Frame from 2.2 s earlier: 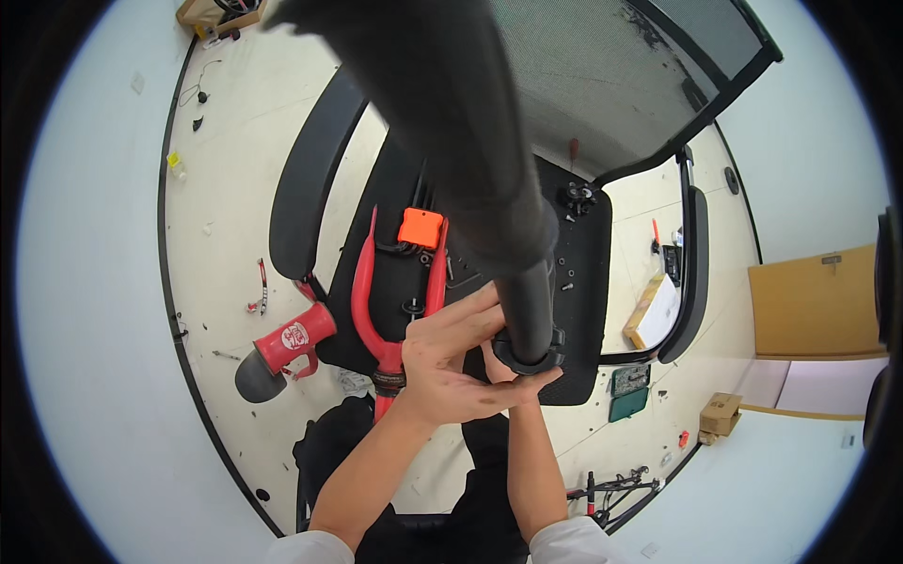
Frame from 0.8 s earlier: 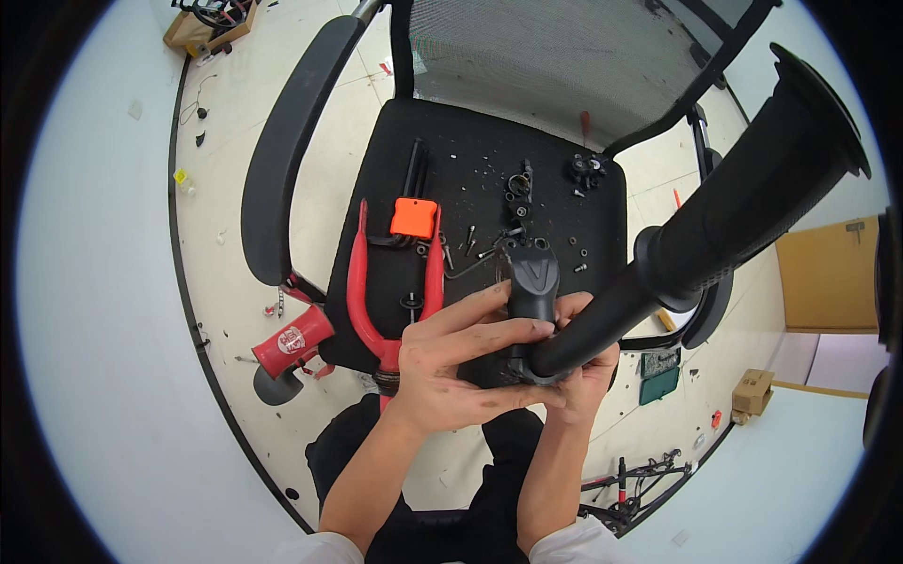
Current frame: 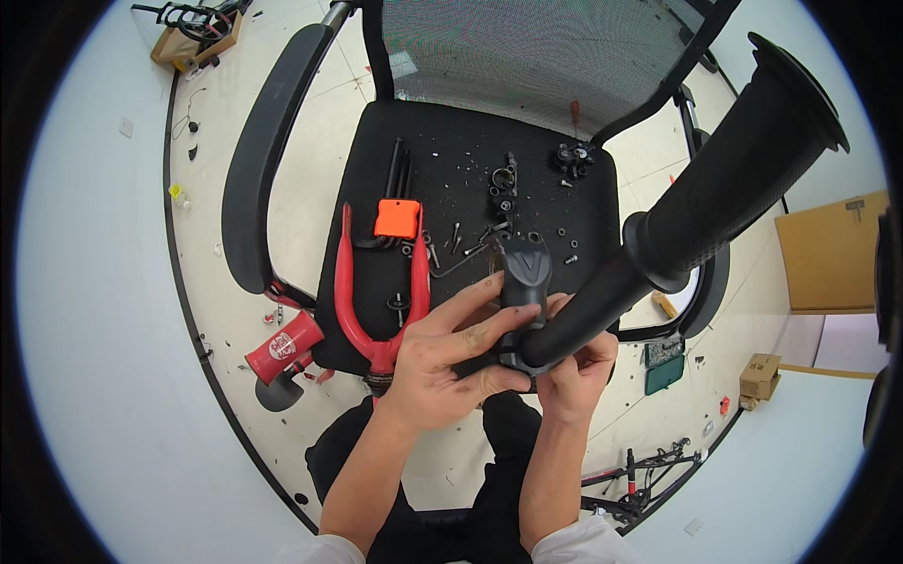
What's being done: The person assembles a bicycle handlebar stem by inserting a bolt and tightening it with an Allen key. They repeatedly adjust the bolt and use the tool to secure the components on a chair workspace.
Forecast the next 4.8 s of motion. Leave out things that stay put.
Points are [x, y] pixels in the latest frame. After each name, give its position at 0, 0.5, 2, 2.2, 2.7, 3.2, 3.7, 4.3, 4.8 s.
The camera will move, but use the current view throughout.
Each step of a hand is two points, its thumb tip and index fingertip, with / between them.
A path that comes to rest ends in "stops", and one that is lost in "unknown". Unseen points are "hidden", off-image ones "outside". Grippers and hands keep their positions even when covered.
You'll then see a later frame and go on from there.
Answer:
black handlebar with grips: [529, 351] [509, 339] [484, 302] [478, 291] [445, 279] [433, 274] [463, 250] [462, 293] [442, 274]
black handlebar stem: [525, 282] [501, 270] [466, 244] [455, 235] [416, 273] [413, 248] [411, 227] [417, 250] [421, 265]
black four-hole stem faceplate: [516, 364] [503, 352] [471, 322] [468, 307] [436, 300] [464, 297] hidden hidden hidden
left hand: [532, 393]/[529, 307] [509, 373]/[500, 297] [511, 338]/[472, 264] [503, 323]/[457, 248] [459, 321]/[437, 241] [492, 319]/[436, 248] [474, 277]/[447, 227] [446, 270]/[454, 256] [425, 268]/[424, 238]
right hand: [545, 355]/[547, 335] [522, 354]/[525, 296] [471, 339]/[485, 322] [465, 346]/[490, 335] [452, 405]/[471, 401] [438, 343]/[445, 331] [433, 352]/[443, 338] [455, 332]/[452, 303] [445, 334]/[464, 301]

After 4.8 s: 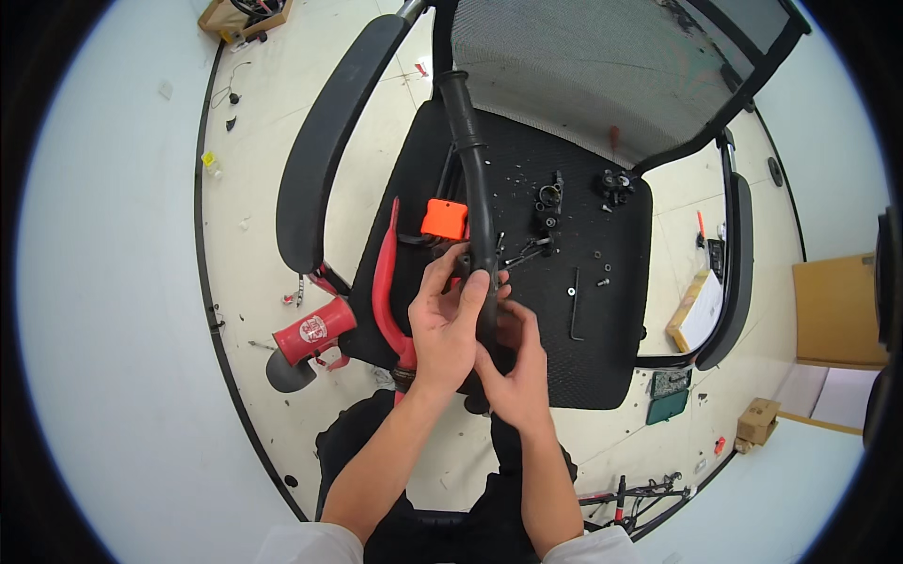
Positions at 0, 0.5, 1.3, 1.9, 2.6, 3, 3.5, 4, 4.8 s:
black handlebar with grips: [485, 279] [498, 278] [524, 271] [532, 272] [531, 272] [528, 272] [494, 280] [460, 288] [486, 277]
black handlebar stem: [467, 268] [477, 270] [498, 273] [508, 274] [499, 271] [500, 271] [472, 275] [443, 288] [466, 274]
left hand: [472, 271]/[472, 242] [473, 268]/[487, 242] [490, 282]/[503, 245] [496, 302]/[504, 247] [502, 284]/[504, 244] [514, 292]/[507, 257] [504, 288]/[484, 251] [462, 296]/[459, 270] [494, 291]/[487, 256]
right hand: [478, 338]/[500, 308] [507, 327]/[476, 364] [541, 323]/[505, 367] [546, 321]/[509, 363] [546, 322]/[511, 365] [541, 324]/[509, 365] [491, 337]/[467, 361] [507, 274]/[506, 275] [502, 256]/[515, 241]

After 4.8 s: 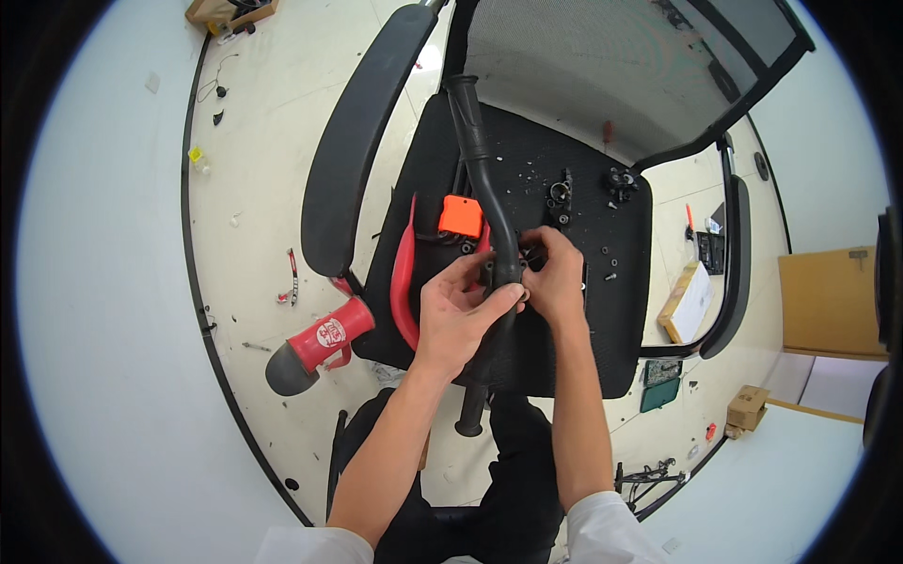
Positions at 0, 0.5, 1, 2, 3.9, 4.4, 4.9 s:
black handlebar with grips: [506, 275] [554, 291] [540, 292] [535, 292] [544, 298] [536, 284] [525, 287]
black handlebar stem: [487, 272] [535, 290] [523, 285] [516, 278] [528, 295] hidden hidden
black four-hole stem faceplate: [533, 257] [562, 294] [563, 306] hidden [578, 292] [551, 291] [546, 295]
left hand: [516, 288]/[506, 254] [555, 303]/[542, 271] [545, 294]/[535, 271] [535, 279]/[529, 268] [557, 304]/[535, 275] [550, 308]/[526, 273] [527, 308]/[515, 273]
right hand: [513, 252]/[525, 238] [578, 293]/[586, 281] [538, 334]/[571, 284] [534, 307]/[517, 332] [586, 305]/[593, 274] [561, 307]/[566, 281] [551, 308]/[557, 282]

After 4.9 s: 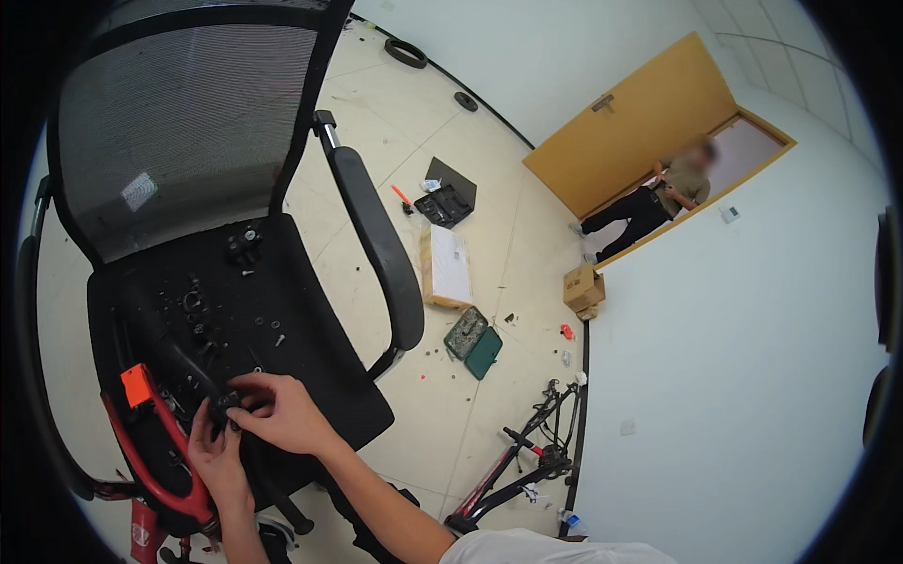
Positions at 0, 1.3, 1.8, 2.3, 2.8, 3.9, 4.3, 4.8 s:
black handlebar with grips: [222, 402] [224, 402] [208, 397] [167, 409] [165, 404] [244, 407] [252, 417] [246, 415]
black four-hole stem faceplate: [229, 403] [225, 405] [203, 398] [165, 407] [164, 402] [247, 412] [260, 427] [253, 423]
left hand: [234, 419]/[209, 395] [227, 408]/[214, 386] [202, 402]/[195, 376] [156, 418]/[163, 394] [152, 415]/[166, 392] [251, 421]/[239, 394] [269, 443]/[241, 401] [260, 438]/[234, 398]
right hand: [237, 412]/[234, 382] [252, 439]/[263, 423] [247, 462]/[268, 449] [212, 463]/[226, 465] [212, 457]/[243, 484] [257, 396]/[251, 387] [272, 410]/[265, 395] [265, 404]/[260, 392]

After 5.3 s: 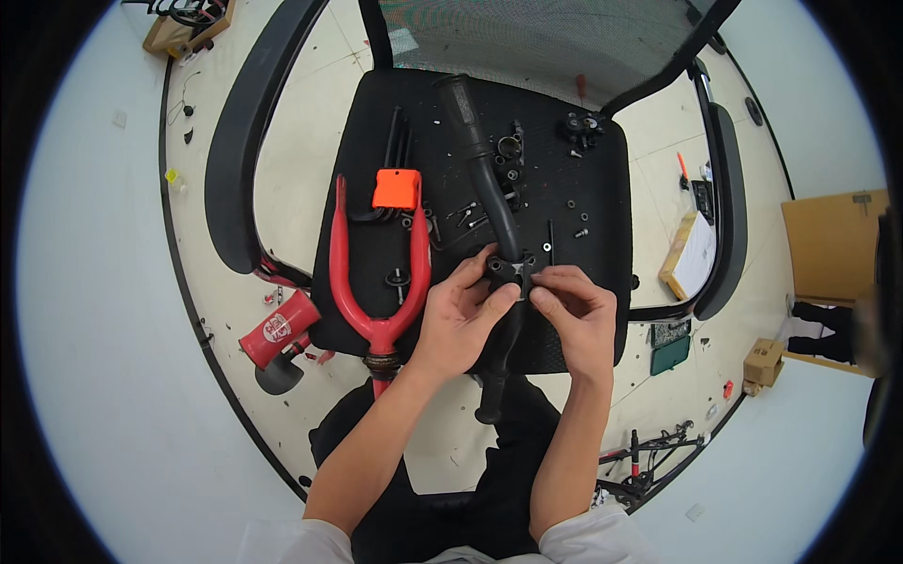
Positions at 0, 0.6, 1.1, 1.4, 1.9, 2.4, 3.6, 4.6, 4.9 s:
black handlebar with grips: [512, 271] [498, 254] [485, 236] [491, 234] [500, 248] [516, 271] [522, 283] [505, 277] [533, 298]
black four-hole stem faceplate: [511, 275] [497, 254] [485, 236] [491, 234] [499, 248] [515, 281] [521, 296] [505, 278] [532, 302]
left hand: [513, 290]/[504, 246] [507, 265]/[496, 228] [488, 245]/[486, 217] [493, 249]/[492, 215] [501, 255]/[498, 224] [517, 300]/[511, 245] [523, 320]/[516, 267] [508, 284]/[511, 256] [532, 308]/[532, 275]
right hand: [532, 295]/[534, 278] [493, 343]/[519, 326] [489, 367]/[495, 366] [493, 379]/[486, 372] [525, 309]/[518, 293] [536, 271]/[537, 248] [541, 294]/[541, 266] [563, 239]/[572, 233] [548, 243]/[555, 232]

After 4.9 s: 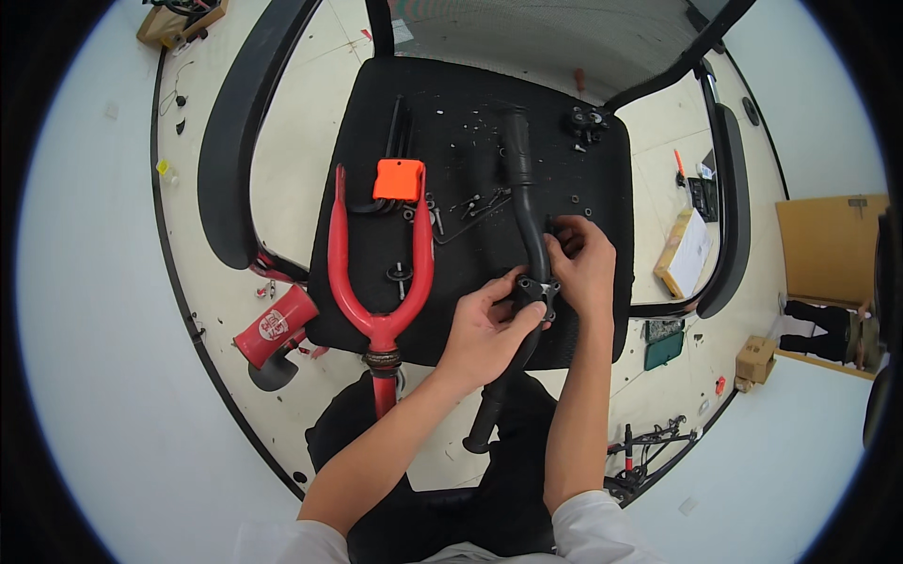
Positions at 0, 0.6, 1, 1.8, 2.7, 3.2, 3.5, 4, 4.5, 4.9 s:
black handlebar with grips: [538, 293] [488, 277] [491, 281] [500, 275] [500, 272] [498, 270] [499, 269] [498, 270] [472, 269] [472, 273]
black four-hole stem faceplate: [536, 298] [487, 281] [490, 287] [500, 276] [498, 272] [497, 270] [498, 269] [496, 270] [472, 270] [473, 275]
small stem bolt: hidden hidden hidden [530, 258] [510, 257] [512, 255] [512, 253] [509, 254] [491, 254] [491, 258]
left hand: [537, 304]/[537, 270] [488, 289]/[491, 254] [494, 299]/[492, 258] [497, 279]/[505, 252] [502, 272]/[509, 252] [498, 271]/[509, 253] [498, 268]/[510, 250] [499, 269]/[504, 248] [467, 274]/[476, 247] [471, 278]/[479, 251]
right hand: [550, 237]/[558, 226] [485, 222]/[490, 208] [484, 215]/[491, 208] [541, 255]/[532, 251] [519, 258]/[525, 258] [523, 260]/[517, 254] [522, 256]/[518, 253] [521, 252]/[521, 245] [480, 221]/[478, 207] [478, 211]/[481, 207]

